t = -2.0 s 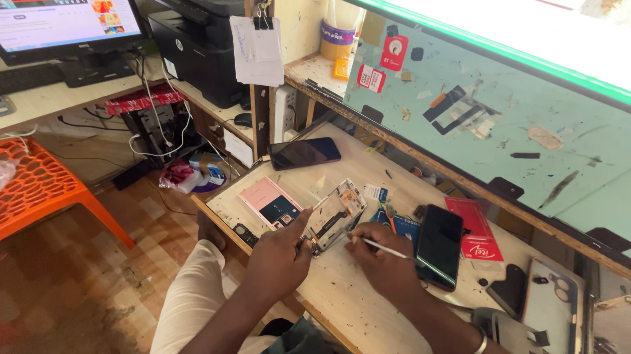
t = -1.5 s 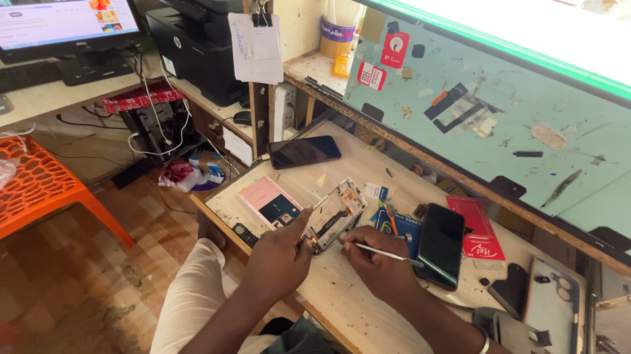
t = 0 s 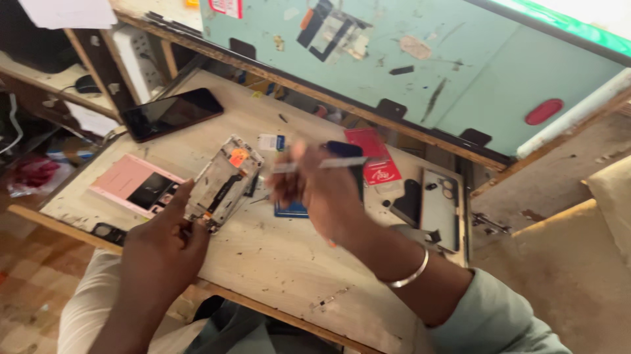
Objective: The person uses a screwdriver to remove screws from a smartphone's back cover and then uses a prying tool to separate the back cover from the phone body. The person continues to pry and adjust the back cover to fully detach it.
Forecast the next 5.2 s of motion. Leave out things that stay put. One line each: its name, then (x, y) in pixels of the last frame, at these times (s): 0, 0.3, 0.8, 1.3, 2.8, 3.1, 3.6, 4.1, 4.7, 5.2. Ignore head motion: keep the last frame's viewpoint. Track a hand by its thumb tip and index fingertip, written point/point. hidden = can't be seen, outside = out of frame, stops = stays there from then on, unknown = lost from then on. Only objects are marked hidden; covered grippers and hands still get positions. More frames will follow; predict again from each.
opened white smartphone body: (225, 184) (225, 183) (230, 180) (232, 181) (214, 198) (212, 199) (210, 194) (201, 199) (195, 218) (199, 220)
thin metal prying tool: (330, 163) (297, 225) (293, 224) (293, 221) (291, 224) (289, 228) (294, 222) (283, 248) stops
left hand: (204, 221)/(189, 179) (205, 221)/(192, 180) (206, 221)/(197, 175) (206, 222)/(197, 175) (212, 213)/(205, 216) (212, 215)/(206, 211) (211, 213)/(196, 218) (200, 220)/(198, 205) (183, 212)/(171, 182) (181, 216)/(160, 172)
right hand: (299, 144)/(281, 164) (264, 218)/(263, 209) (260, 219)/(260, 213) (252, 218)/(255, 211) (246, 226)/(249, 217) (244, 226)/(246, 219) (247, 222)/(247, 212) (247, 241)/(245, 230) (254, 240)/(249, 228) (252, 242)/(247, 230)

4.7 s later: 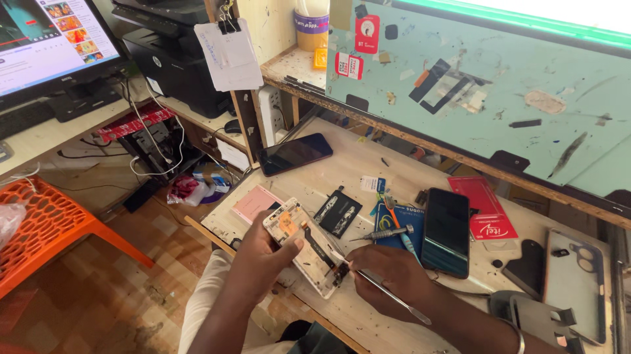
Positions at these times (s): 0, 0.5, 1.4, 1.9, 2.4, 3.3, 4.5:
left hand: (299, 241)/(292, 214) (297, 244)/(285, 205) stops

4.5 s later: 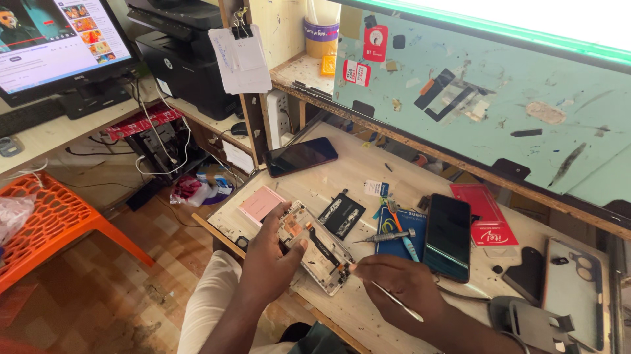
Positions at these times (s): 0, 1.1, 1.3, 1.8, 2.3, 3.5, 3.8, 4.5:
thin metal prying tool: (385, 292) (380, 277) (381, 274) (381, 283) (374, 277) (391, 276) (394, 287) (397, 267)
right hand: (364, 280)/(353, 268) (359, 268)/(364, 265) (361, 267)/(365, 262) (358, 275)/(364, 270) (352, 267)/(354, 264) (367, 268)/(373, 266) (369, 279)/(379, 278) (393, 271)/(400, 265)

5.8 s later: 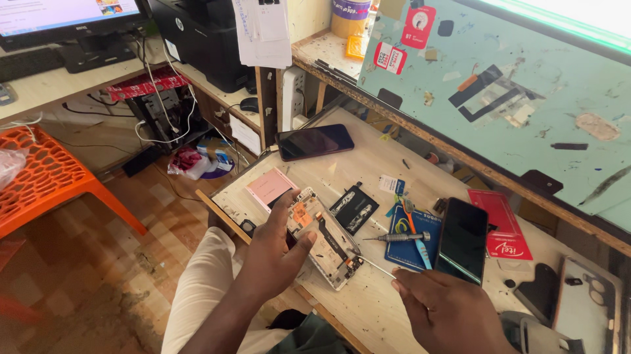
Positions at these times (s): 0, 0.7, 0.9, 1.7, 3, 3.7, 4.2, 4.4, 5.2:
thin metal prying tool: (396, 278) (416, 263) (423, 271) (411, 277) (387, 274) (368, 257) (370, 260) (373, 268) (374, 268)
right hand: (397, 288)/(397, 273) (406, 269)/(397, 255) (417, 276)/(397, 261) (416, 287)/(411, 278) (399, 299)/(391, 281) (385, 285)/(378, 267) (383, 280)/(378, 269) (387, 297)/(381, 281) (387, 297)/(378, 275)

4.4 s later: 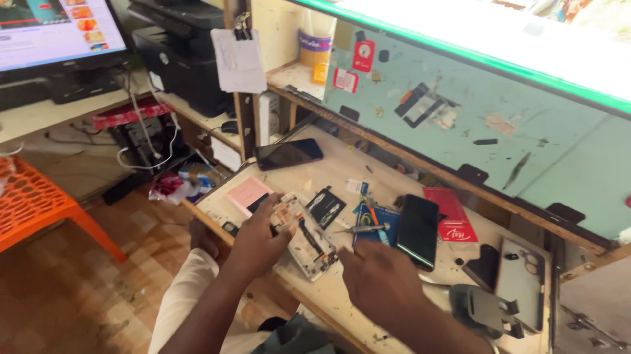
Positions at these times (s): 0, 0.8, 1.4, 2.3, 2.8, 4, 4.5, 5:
left hand: (293, 227)/(281, 192) (288, 224)/(274, 188) (287, 234)/(270, 202) (289, 231)/(276, 197) stops
right hand: (348, 270)/(343, 257) (349, 271)/(341, 253) (341, 280)/(348, 280) (359, 288)/(350, 263) (358, 275)/(348, 257) (351, 272)/(342, 252) (354, 278)/(343, 256) (356, 280)/(344, 256)

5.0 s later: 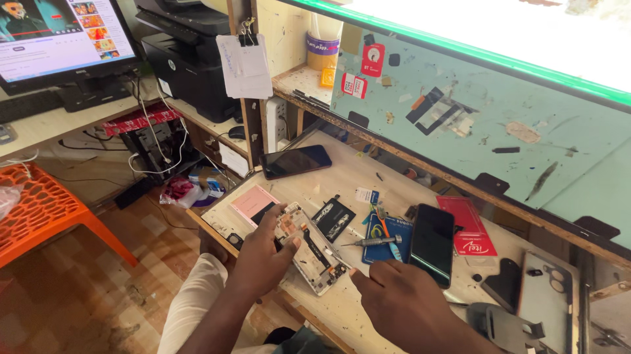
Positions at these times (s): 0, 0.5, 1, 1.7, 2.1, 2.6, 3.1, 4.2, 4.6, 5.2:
thin metal prying tool: (346, 265) (347, 263) (346, 263) (339, 254) stops
right hand: (368, 301)/(355, 274) (368, 297)/(356, 272) (368, 297)/(355, 270) (362, 289)/(350, 263) (363, 289)/(351, 265) (361, 289)/(350, 264) (362, 286)/(349, 263) (366, 291)/(352, 267) (362, 288)/(350, 265) (367, 292)/(352, 266)

